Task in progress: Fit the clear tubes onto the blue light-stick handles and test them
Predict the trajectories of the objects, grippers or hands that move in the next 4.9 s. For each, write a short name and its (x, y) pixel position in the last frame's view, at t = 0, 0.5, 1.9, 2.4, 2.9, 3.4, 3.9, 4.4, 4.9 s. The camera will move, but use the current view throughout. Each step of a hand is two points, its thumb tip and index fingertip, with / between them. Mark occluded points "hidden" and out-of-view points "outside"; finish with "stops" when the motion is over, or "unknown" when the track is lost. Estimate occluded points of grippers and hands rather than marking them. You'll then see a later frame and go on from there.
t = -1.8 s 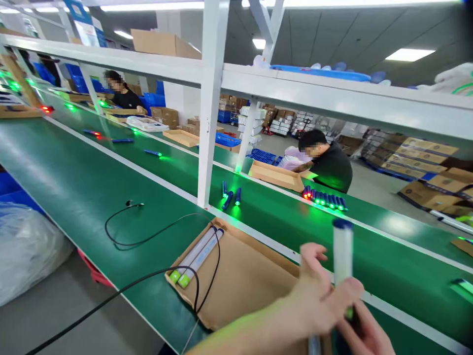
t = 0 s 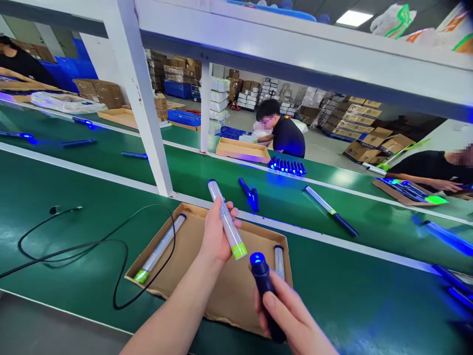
clear tube with green collar: (227, 219) (230, 226) (406, 276) (317, 233) (269, 210) (240, 175) stops
blue light-stick handle: (267, 296) (264, 320) hidden hidden hidden (259, 195) stops
clear tube with green collar: (161, 248) (161, 248) (161, 248) (161, 248) (161, 248) (165, 230) (184, 216) (221, 221) (231, 225)
blue light-stick handle: (135, 155) (135, 155) (135, 155) (135, 155) (135, 155) (135, 155) (224, 182) (249, 289) (264, 317)
left hand: (220, 197)/(226, 201) (222, 197)/(229, 204) (401, 302)/(377, 288) unknown
right hand: (264, 289)/(252, 273) (258, 294)/(244, 286) (463, 307)/(430, 263) unknown

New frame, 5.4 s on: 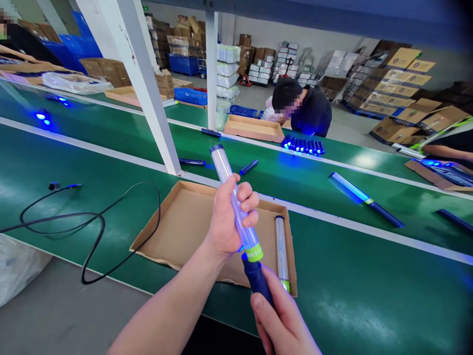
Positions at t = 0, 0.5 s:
blue light-stick handle: (261, 294) (272, 292)
left hand: (235, 174)/(235, 181) (221, 181)/(226, 186)
right hand: (256, 292)/(251, 271) (263, 284)/(258, 267)

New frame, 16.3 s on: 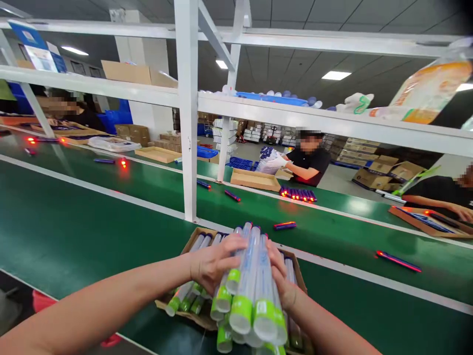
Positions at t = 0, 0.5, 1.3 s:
bundle of clear tubes: (250, 286) (223, 269) (231, 283)
left hand: (221, 314)/(236, 262) (199, 287)/(212, 283) (172, 312)/(202, 278)
right hand: (258, 282)/(264, 267) (239, 287)/(233, 286) (295, 303)/(271, 288)

